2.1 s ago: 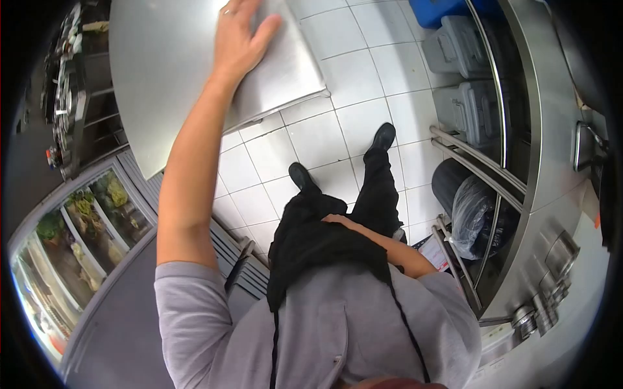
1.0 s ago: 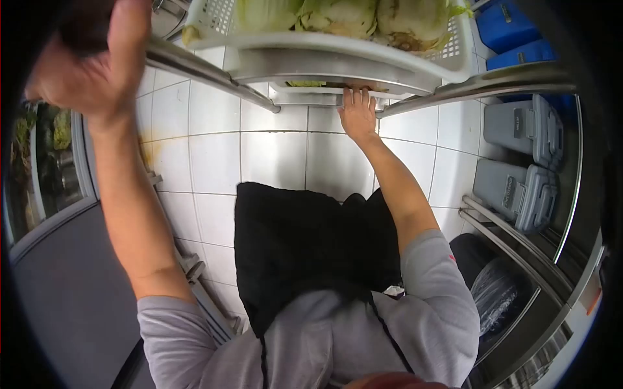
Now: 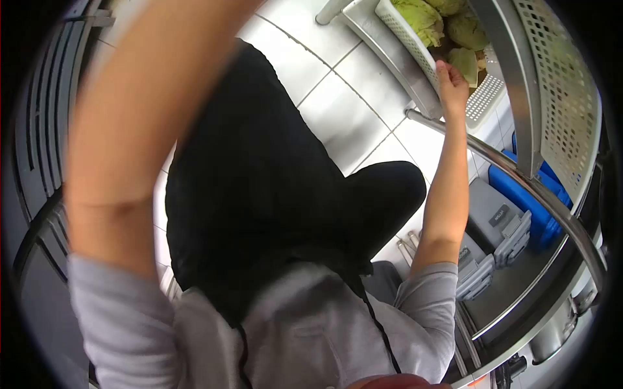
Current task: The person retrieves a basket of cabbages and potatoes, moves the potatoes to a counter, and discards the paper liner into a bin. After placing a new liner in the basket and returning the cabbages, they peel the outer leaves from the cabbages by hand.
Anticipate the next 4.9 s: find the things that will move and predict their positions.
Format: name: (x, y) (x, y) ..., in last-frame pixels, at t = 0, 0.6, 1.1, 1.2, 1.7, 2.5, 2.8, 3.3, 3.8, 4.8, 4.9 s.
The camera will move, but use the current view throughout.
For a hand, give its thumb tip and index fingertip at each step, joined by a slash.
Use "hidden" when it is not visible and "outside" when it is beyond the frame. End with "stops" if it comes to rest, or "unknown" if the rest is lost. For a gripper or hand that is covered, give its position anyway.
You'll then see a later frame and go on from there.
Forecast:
white perforated plastic basket: (453, 60) (444, 48) (444, 48) (444, 48) (444, 48) (444, 65) (449, 62) stops
leafy light green cabbage: (419, 19) (419, 19) (419, 19) (419, 19) (419, 19) (426, 35) (431, 32) stops
cut cabbage piece: (464, 65) (468, 70) (463, 48) (460, 48) (454, 51) (450, 64) (454, 61) stops
left hand: outside (354, 130)/(357, 123) (358, 131)/(361, 115) (358, 129)/(362, 114) (362, 126)/(367, 108) (532, 62)/(559, 59) (505, 56)/(543, 41) (494, 44)/(536, 31) (489, 44)/(533, 36) (493, 40)/(536, 50) (492, 41)/(535, 47)
right hand: (439, 61)/(437, 63) (462, 62)/(487, 68) (476, 63)/(476, 65) (458, 62)/(464, 62) (434, 70)/(450, 68) (428, 94)/(460, 85) (523, 177)/(542, 173) (591, 139)/(592, 163) (490, 121)/(516, 125) (386, 119)/(385, 113) (388, 117)/(388, 113)

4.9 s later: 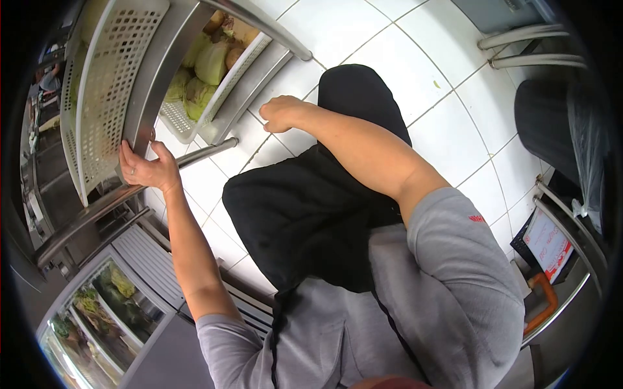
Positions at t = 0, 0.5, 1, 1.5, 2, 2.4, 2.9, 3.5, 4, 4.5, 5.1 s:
white perforated plastic basket: (209, 73) (209, 73) (209, 73) (209, 73) (222, 73) (244, 54) (247, 33) (241, 21) outside outside (409, 45)
round green cabbage: hidden hidden hidden hidden hidden hidden hidden hidden outside outside (423, 30)
pale blemished cabbage: hidden hidden hidden hidden hidden hidden hidden hidden hidden outside (382, 10)
leafy light green cabbage: (200, 97) (200, 97) (200, 97) (200, 97) (202, 101) (236, 69) (229, 70) (231, 64) (247, 33) outside (369, 46)
cut cabbage piece: (213, 61) (213, 61) (213, 61) (213, 61) (216, 69) (250, 35) (246, 36) (246, 33) outside outside (409, 61)
small round potato: hidden hidden hidden hidden hidden hidden hidden hidden hidden outside (449, 61)
oblong potato: hidden hidden hidden hidden hidden hidden hidden outside outside outside (453, 47)
large brown potato: hidden hidden hidden hidden hidden hidden hidden (272, 3) outside outside (419, 51)
left hand: (151, 141)/(124, 141) (154, 134)/(124, 137) (155, 137)/(121, 140) (152, 140)/(118, 141) (151, 141)/(122, 140) (149, 139)/(122, 139) (147, 134)/(120, 138) (148, 136)/(120, 139) (147, 138)/(121, 139) (147, 136)/(120, 138) (328, 65)/(314, 44)
right hand: (269, 129)/(273, 121) (274, 117)/(277, 109) (276, 118)/(281, 111) (292, 74)/(297, 77) (258, 11)/(269, 7) outside outside outside outside outside (453, 105)/(460, 104)

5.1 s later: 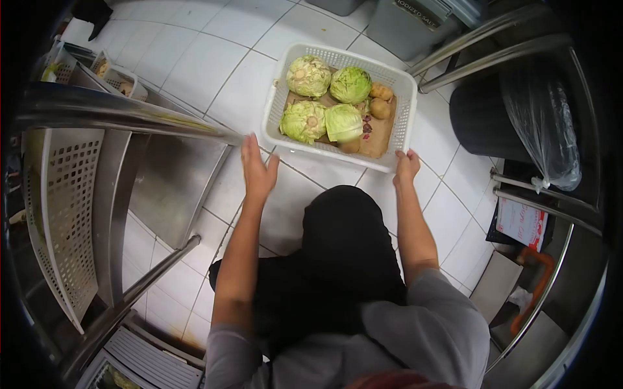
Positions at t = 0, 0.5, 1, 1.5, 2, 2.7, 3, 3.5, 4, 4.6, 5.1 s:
white perforated plastic basket: (341, 107) (342, 142) (364, 239) hidden hidden hidden hidden hidden hidden hidden hidden
round green cabbage: (350, 85) (343, 114) (358, 197) hidden hidden hidden hidden hidden hidden hidden hidden
pale blemished cabbage: (309, 76) (300, 114) (287, 211) hidden hidden hidden hidden hidden hidden hidden hidden
leafy light green cabbage: (304, 122) (303, 155) (299, 280) hidden hidden hidden hidden hidden hidden hidden hidden
cut cabbage piece: (344, 123) (344, 152) (367, 268) hidden hidden hidden hidden hidden hidden hidden hidden
small round potato: (381, 108) (378, 133) (408, 213) hidden hidden hidden hidden hidden hidden hidden hidden
oblong potato: (382, 92) (373, 119) (396, 185) (582, 288) hidden hidden hidden hidden hidden hidden hidden
large brown potato: (352, 112) (365, 168) (439, 244) hidden hidden hidden hidden hidden hidden hidden hidden
left hand: (270, 156)/(252, 137) (267, 176)/(264, 169) (257, 322)/(249, 314) unknown
right hand: (395, 151)/(401, 146) (404, 169)/(406, 166) (448, 258)/(452, 251) unknown

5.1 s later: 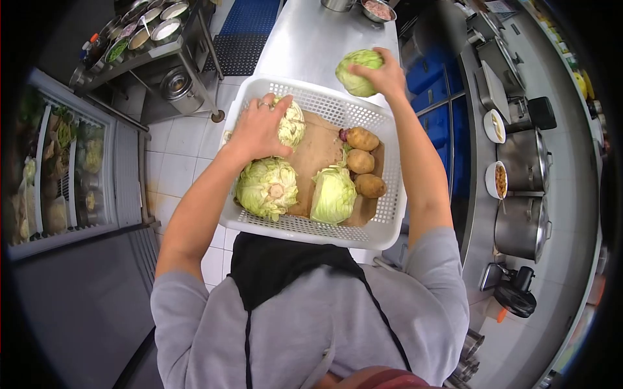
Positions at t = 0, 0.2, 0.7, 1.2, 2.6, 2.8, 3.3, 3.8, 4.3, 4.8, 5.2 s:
round green cabbage: (361, 73) (343, 76) (351, 79) stops
pale blemished cabbage: (284, 123) (284, 125) (300, 96) (307, 46) (307, 64) stops
leafy light green cabbage: (267, 187) (267, 187) (267, 187) (267, 187) (257, 184) (276, 164) (286, 102) (364, 40) (336, 41) (344, 54) (344, 54)
left hand: (283, 152)/(289, 96) (282, 153)/(294, 100) (305, 99)/(284, 63) (261, 79)/(254, 59) (235, 149)/(238, 134) (229, 150)/(232, 129) (266, 99)/(279, 88) (294, 83)/(318, 83) (253, 158)/(244, 128) (243, 147)/(243, 122) (245, 148)/(244, 128)
right hand: (353, 70)/(376, 52) (331, 83)/(348, 56) (319, 96)/(327, 67) (294, 46)/(311, 19) (264, 206)/(250, 164) (272, 163)/(270, 132) (280, 136)/(316, 72) (390, 29)/(370, 28) (325, 42)/(347, 26) (359, 59)/(365, 47) (342, 212)/(315, 183)

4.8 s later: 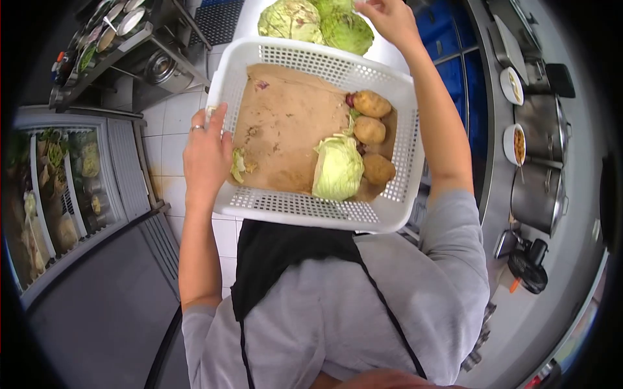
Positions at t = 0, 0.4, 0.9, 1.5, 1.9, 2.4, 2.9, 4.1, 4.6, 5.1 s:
white perforated plastic basket: (313, 136) (315, 133) (313, 133) (317, 136) (312, 143) (315, 143) (313, 150) (308, 153) (312, 151) (316, 152)
cut cabbage piece: (338, 167) (334, 171) (361, 124) (401, 24) (391, 42) stops
small round potato: (369, 130) (369, 130) (369, 130) (369, 130) (369, 130) (391, 107) (391, 70) hidden (394, 80) (394, 80)
oblong potato: (371, 104) (371, 104) (371, 104) (371, 104) (371, 104) (371, 104) (371, 104) (370, 69) (365, 69) (360, 69)
large brown potato: (378, 168) (378, 168) (378, 168) (378, 168) (378, 168) (378, 168) (378, 168) (378, 168) (354, 206) (436, 88)
left hand: (226, 135)/(221, 107) (228, 136)/(223, 113) (229, 138)/(221, 116) (213, 145)/(220, 122) (213, 146)/(219, 122) (208, 145)/(205, 106) (206, 153)/(203, 115) (207, 145)/(206, 109) (209, 131)/(212, 97) (209, 133)/(213, 97)
right hand: (354, 11)/outside (349, 191)/(315, 164) (399, 129)/(372, 91) (393, 14)/(417, 10) (383, 69)/(390, 58) (394, 123)/(390, 96) (393, 56)/(404, 55) (368, 67)/(375, 65) (359, 217)/(352, 187) (446, 76)/(423, 73)

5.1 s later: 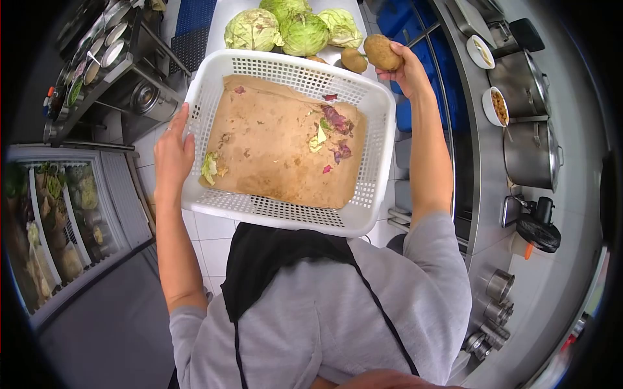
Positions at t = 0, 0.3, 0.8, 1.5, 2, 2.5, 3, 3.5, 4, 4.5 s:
white perforated plastic basket: (289, 143) (289, 143) (284, 144) (284, 144) (288, 144) (265, 186) (259, 141) (266, 135) (252, 139) (233, 147)
large brown potato: (383, 53) (364, 59) (300, 114) (379, 77) (317, 25) outside outside stops
black bin with plastic bag: (416, 273) (416, 273) (416, 273) (416, 273) (416, 273) (416, 273) (416, 273) (390, 221) (380, 228) (330, 265)
left hand: (186, 136)/(185, 103) (188, 137)/(186, 105) (292, 138)/(288, 145) (269, 138)/(255, 132) (193, 152)/(191, 134) (166, 115)/(191, 98) (146, 99)/(185, 75) (133, 100)/(176, 70) (133, 93)/(172, 68) (142, 89)/(181, 71)
right hand: (395, 43)/(375, 48) (375, 43)/(356, 55) (298, 113)/(290, 108) (361, 75)/(360, 75) (369, 163)/(377, 141) (327, 252)/(359, 222) (368, 241)/(354, 228) (395, 240)/(384, 240) (347, 249)/(342, 262) (282, 298)/(284, 301)

